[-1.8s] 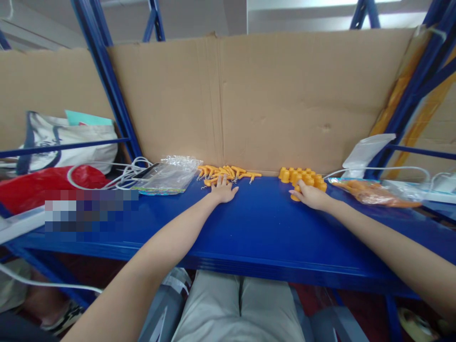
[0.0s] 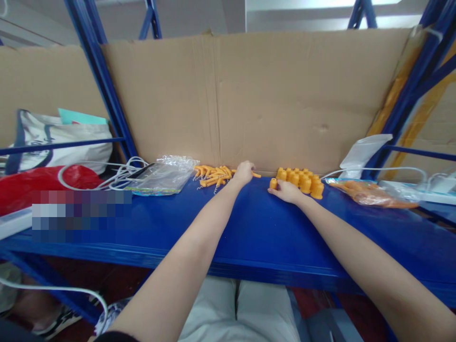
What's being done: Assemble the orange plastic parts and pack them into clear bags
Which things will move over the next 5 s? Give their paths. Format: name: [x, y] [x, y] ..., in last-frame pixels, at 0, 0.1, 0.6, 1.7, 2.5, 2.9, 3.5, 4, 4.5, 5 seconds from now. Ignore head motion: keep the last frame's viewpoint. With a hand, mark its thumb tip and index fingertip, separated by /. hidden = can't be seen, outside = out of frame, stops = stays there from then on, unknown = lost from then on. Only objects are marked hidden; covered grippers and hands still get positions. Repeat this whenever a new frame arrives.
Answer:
orange plastic cap: [274, 184] [273, 184] [273, 184] [272, 184] [270, 188] [269, 188] [263, 188] stops
orange T-handled corkscrew: [255, 175] [251, 176] [241, 187] [241, 190] [244, 192] [245, 192] [244, 190] [243, 183] stops
left hand: [248, 170]/[253, 170] [246, 165]/[253, 165] [246, 169]/[252, 161] [235, 188]/[239, 185] [242, 192]/[239, 192] [241, 192]/[239, 191] [244, 191]/[241, 191] [241, 186]/[241, 180] [241, 188]/[242, 182] [241, 189]/[243, 184]
right hand: [268, 189]/[274, 189] [268, 189]/[274, 189] [268, 189]/[274, 189] [268, 189]/[273, 189] [277, 188]/[268, 184] [276, 189]/[268, 182] [266, 191]/[260, 176] [265, 188]/[262, 178] [262, 186]/[264, 184] [262, 176]/[267, 192]

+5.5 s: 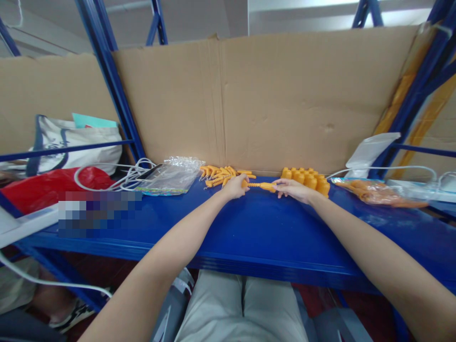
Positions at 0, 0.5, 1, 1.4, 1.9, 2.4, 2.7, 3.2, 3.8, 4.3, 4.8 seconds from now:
right hand: [271, 185]/[269, 187] [272, 173]/[273, 192] [271, 186]/[269, 187] [270, 175]/[274, 193] [271, 184]/[269, 184] [269, 180]/[276, 191] [269, 182]/[269, 184] [269, 184]/[269, 184] [273, 175]/[273, 184] [273, 176]/[276, 186] [277, 176]/[274, 187]

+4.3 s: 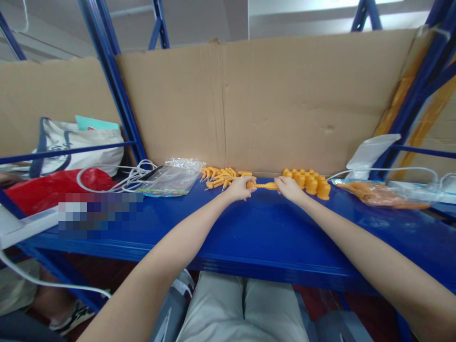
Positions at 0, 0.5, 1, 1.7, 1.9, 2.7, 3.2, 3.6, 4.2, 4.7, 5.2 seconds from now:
orange plastic cap: [271, 186] [273, 186] [274, 185] [269, 187] [269, 187] [270, 189] [271, 190] [269, 190] [269, 190] [262, 190] [274, 183]
orange T-handled corkscrew: [254, 185] [254, 185] [255, 183] [252, 184] [252, 184] [255, 187] [258, 188] [255, 188] [255, 188] [245, 184] [262, 173]
left hand: [255, 189]/[256, 186] [256, 188]/[257, 185] [258, 182]/[254, 172] [247, 170]/[249, 181] [248, 169]/[250, 181] [250, 173]/[254, 184] [254, 171]/[255, 183] [250, 174]/[254, 184] [253, 173]/[255, 183] [241, 172]/[244, 180] [237, 176]/[240, 179]
right hand: [274, 178]/[277, 188] [278, 177]/[275, 188] [277, 177]/[277, 189] [271, 179]/[269, 191] [269, 177]/[268, 190] [268, 189]/[270, 189] [271, 190]/[271, 191] [268, 190]/[270, 189] [268, 192]/[270, 193] [264, 195]/[255, 185] [273, 189]/[269, 179]

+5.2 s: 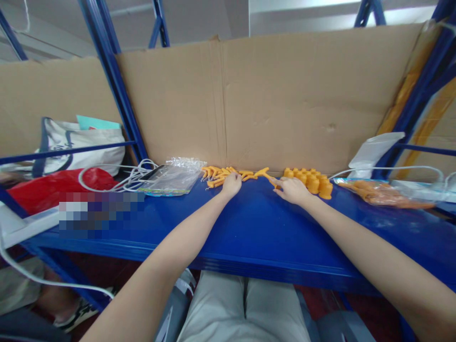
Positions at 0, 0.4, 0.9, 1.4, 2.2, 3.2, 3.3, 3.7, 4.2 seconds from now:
orange T-handled corkscrew: [263, 172] [276, 178] stops
orange T-handled corkscrew: [249, 177] [249, 177] [249, 177] [248, 176] [248, 180] [262, 193] stops
left hand: [239, 175]/[241, 178] [249, 188]/[246, 184] [245, 188]/[247, 186] [250, 185]/[258, 185] [243, 185]/[242, 182] [268, 198]/[267, 190] [262, 194]/[261, 187] [259, 196]/[258, 191] [259, 196]/[259, 192]
right hand: [275, 188]/[270, 179] [281, 188]/[282, 184] [282, 187]/[276, 177] [282, 187]/[275, 180] [282, 187]/[275, 182] [282, 185]/[277, 175] [286, 181]/[284, 173] [300, 182]/[301, 175] [298, 180]/[301, 175]

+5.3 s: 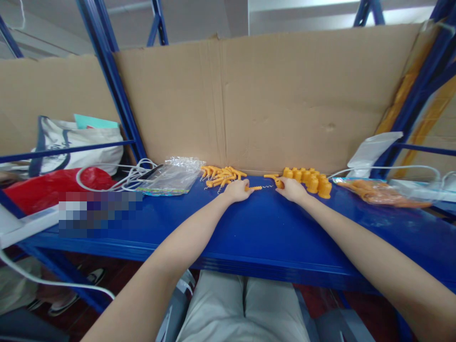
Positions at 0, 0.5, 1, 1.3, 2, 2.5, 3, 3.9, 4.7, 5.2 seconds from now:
orange plastic cap: [279, 184] [276, 187] [277, 188] [276, 186] [272, 187] stops
left hand: [254, 189]/[247, 188] [254, 189]/[247, 188] [254, 189]/[248, 189] [253, 189]/[248, 189] [256, 188]/[255, 182] [247, 185]/[249, 178] [248, 186]/[251, 180] stops
right hand: [278, 188]/[276, 182] [280, 190]/[275, 182] [280, 189]/[275, 181] [279, 189]/[273, 184] [272, 189]/[266, 176] [271, 187]/[267, 173] [271, 181]/[270, 177] [273, 174]/[275, 191] [273, 172]/[273, 189] [274, 174]/[275, 192]

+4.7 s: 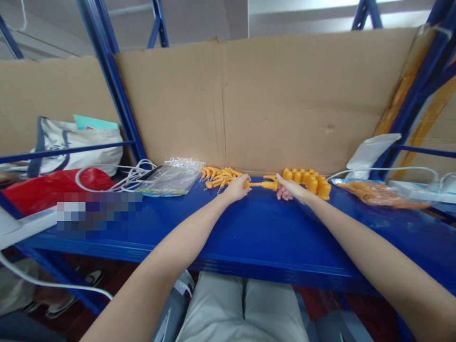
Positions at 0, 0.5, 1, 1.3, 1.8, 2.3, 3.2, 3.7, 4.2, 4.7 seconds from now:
right hand: [273, 173]/[272, 190] [273, 175]/[275, 193] [271, 180]/[273, 191] [269, 184]/[270, 184] [271, 178]/[275, 190] [277, 173]/[275, 185] [270, 183]/[271, 187] [269, 178]/[274, 192] [270, 185]/[271, 189] [270, 177]/[271, 191]

